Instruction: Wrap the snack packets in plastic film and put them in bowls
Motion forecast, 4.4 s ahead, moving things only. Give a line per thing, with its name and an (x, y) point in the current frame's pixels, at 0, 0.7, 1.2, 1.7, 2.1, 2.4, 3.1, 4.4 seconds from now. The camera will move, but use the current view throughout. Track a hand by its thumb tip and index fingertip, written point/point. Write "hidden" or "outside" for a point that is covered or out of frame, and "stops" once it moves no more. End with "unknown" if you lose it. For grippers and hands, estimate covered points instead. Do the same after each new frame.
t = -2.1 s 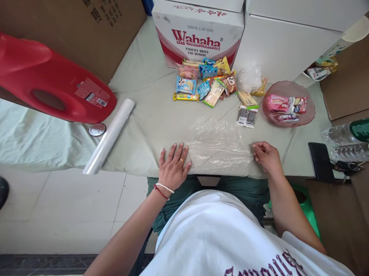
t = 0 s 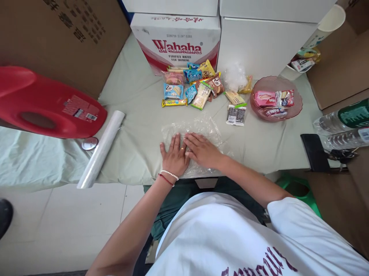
brown snack packet: (216, 86) (216, 86) (216, 86) (216, 86) (220, 91) (222, 92) (200, 137) (192, 146)
black and white snack packet: (236, 116) (244, 112) stops
left hand: (189, 152)/(186, 137) (187, 150)/(181, 136) stops
right hand: (186, 153)/(182, 141) (223, 125)/(226, 123) (213, 126)/(218, 122) (223, 95)/(224, 93) (216, 93)/(221, 90) (220, 99)/(226, 96) (204, 142)/(203, 145) (215, 168)/(207, 167)

